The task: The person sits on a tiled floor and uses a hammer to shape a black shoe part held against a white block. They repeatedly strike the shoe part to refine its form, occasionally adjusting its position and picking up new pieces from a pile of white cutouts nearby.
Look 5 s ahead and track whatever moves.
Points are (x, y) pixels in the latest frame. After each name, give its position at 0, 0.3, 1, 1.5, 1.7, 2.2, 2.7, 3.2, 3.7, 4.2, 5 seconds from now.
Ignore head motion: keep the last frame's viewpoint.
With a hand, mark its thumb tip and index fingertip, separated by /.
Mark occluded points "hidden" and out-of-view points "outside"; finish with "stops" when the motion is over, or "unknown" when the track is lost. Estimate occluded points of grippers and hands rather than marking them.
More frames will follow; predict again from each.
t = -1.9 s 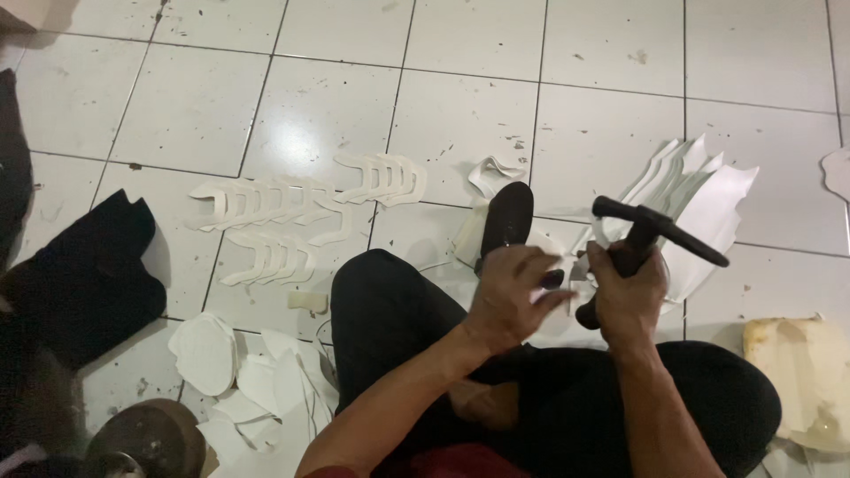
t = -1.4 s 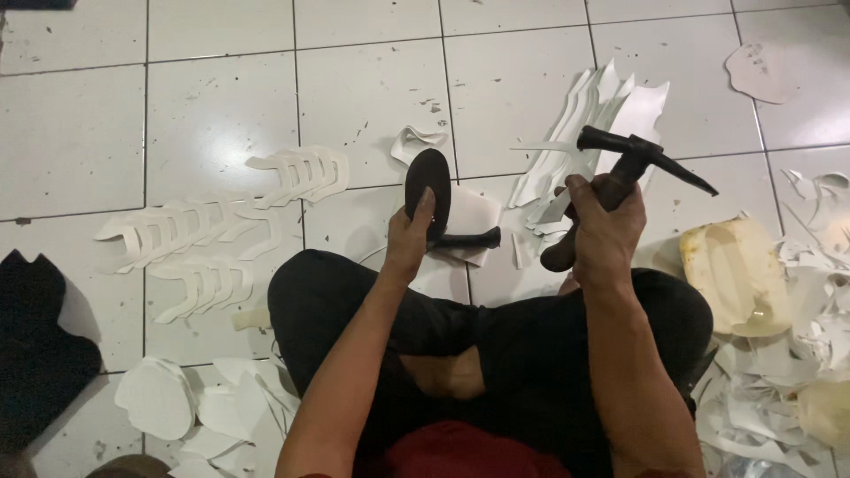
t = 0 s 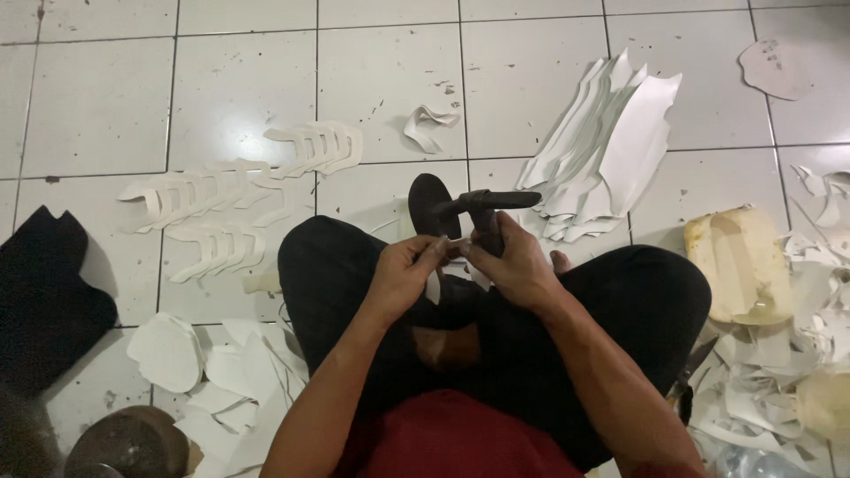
dark cobbler's hammer: (486, 210) (501, 213) (469, 229) (473, 234) (514, 201) (537, 187) (549, 187) (585, 186) (563, 190) (535, 186) (524, 177)
white U-shaped strip: (453, 247) (447, 239) (445, 240) (444, 238) (444, 240) (468, 236) (475, 231) (470, 153) (415, 130) stops
left hand: (447, 240)/(457, 245) (424, 219)/(413, 230) (427, 219)/(411, 231) (425, 213)/(410, 229) (427, 225)/(418, 237) (471, 236)/(463, 227) (471, 238)/(467, 217) (463, 167)/(451, 150) (381, 220)/(374, 220) (379, 194)/(376, 199) (363, 171)/(360, 164)
right hand: (460, 246)/(477, 237) (484, 231)/(499, 241) (465, 251)/(480, 240) (476, 262)/(490, 247) (479, 216)/(492, 225) (498, 226)/(513, 216) (511, 220)/(525, 214) (554, 193)/(559, 199) (536, 202)/(540, 208) (517, 202)/(520, 211) (507, 194)/(508, 206)

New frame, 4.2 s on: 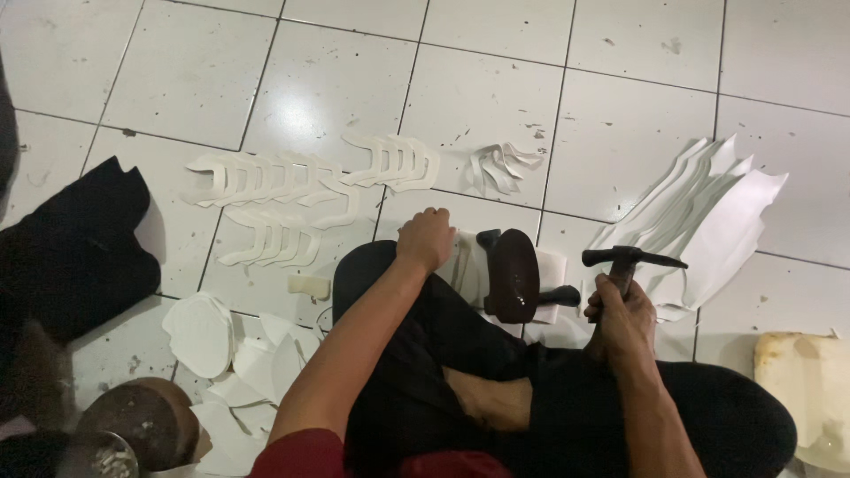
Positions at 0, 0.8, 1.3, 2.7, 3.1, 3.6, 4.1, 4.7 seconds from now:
dark cobbler's hammer: (624, 266) (614, 252) (615, 252) (608, 254) (614, 255) (622, 258) (637, 259) (578, 302)
white U-shaped strip: hidden hidden hidden (331, 172) (345, 170) (408, 225) (539, 344) (525, 280)
left hand: (450, 227)/(443, 229) (432, 194)/(431, 186) (351, 188)/(341, 186) (332, 185)/(326, 175) (329, 168)/(327, 164) (386, 219)/(387, 212) (520, 366)/(523, 359) (513, 281)/(514, 275)
right hand: (601, 277)/(600, 286) (591, 266)/(588, 277) (592, 266)/(588, 279) (585, 264)/(583, 285) (591, 266)/(588, 282) (600, 270)/(596, 285) (616, 272)/(608, 282) (566, 318)/(580, 295)

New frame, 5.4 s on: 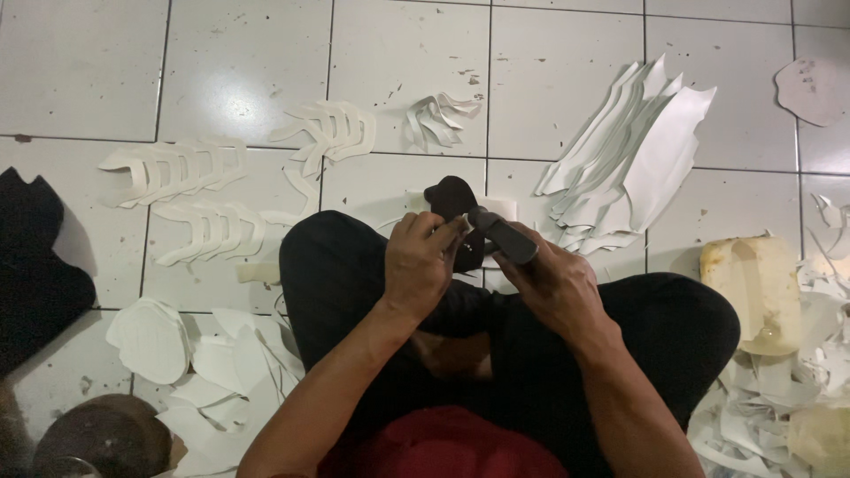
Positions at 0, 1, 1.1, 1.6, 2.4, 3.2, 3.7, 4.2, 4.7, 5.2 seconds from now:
dark cobbler's hammer: (506, 238) (505, 239) (506, 246) (506, 239) (516, 241) (498, 245) (495, 254) (498, 241) (487, 246) (501, 252)
white U-shaped strip: (464, 224) (467, 225) (466, 226) (466, 225) (468, 236) (464, 244) (461, 245) (461, 244) (461, 253) (463, 253)
left hand: (462, 230)/(464, 223) (460, 232)/(463, 229) (457, 232)/(462, 228) (461, 231)/(461, 234) (468, 235)/(464, 236) (457, 241)/(456, 245) (459, 240)/(448, 250) (464, 229)/(457, 232) (463, 236)/(453, 240) (461, 235)/(453, 238)
right hand: (504, 261)/(505, 227) (510, 256)/(511, 229) (511, 260)/(510, 231) (517, 259)/(515, 230) (518, 246)/(521, 231) (511, 271)/(511, 250) (512, 276)/(512, 254) (515, 271)/(516, 251) (513, 269)/(512, 255) (508, 264)/(509, 251)

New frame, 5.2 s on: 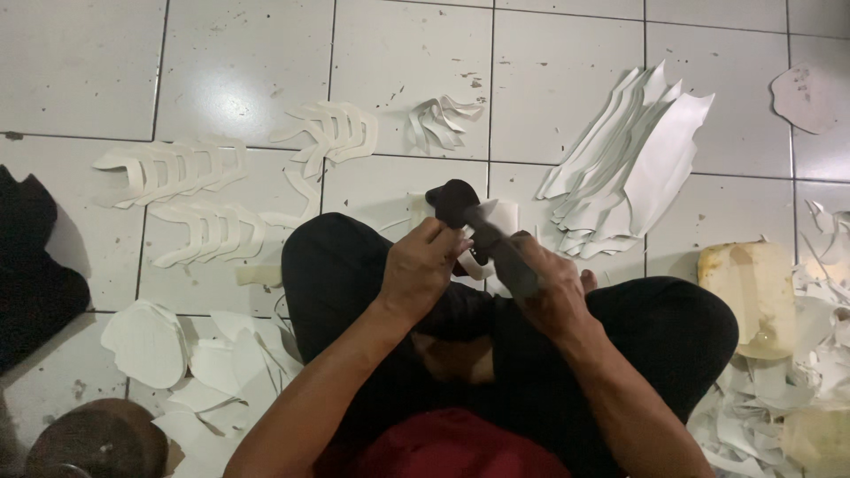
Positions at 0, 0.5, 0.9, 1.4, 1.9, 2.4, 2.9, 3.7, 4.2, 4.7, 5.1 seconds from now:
dark cobbler's hammer: (505, 256) (497, 247) (487, 254) (499, 249) (493, 257) (498, 251) (501, 254) (505, 260) (498, 254) stops

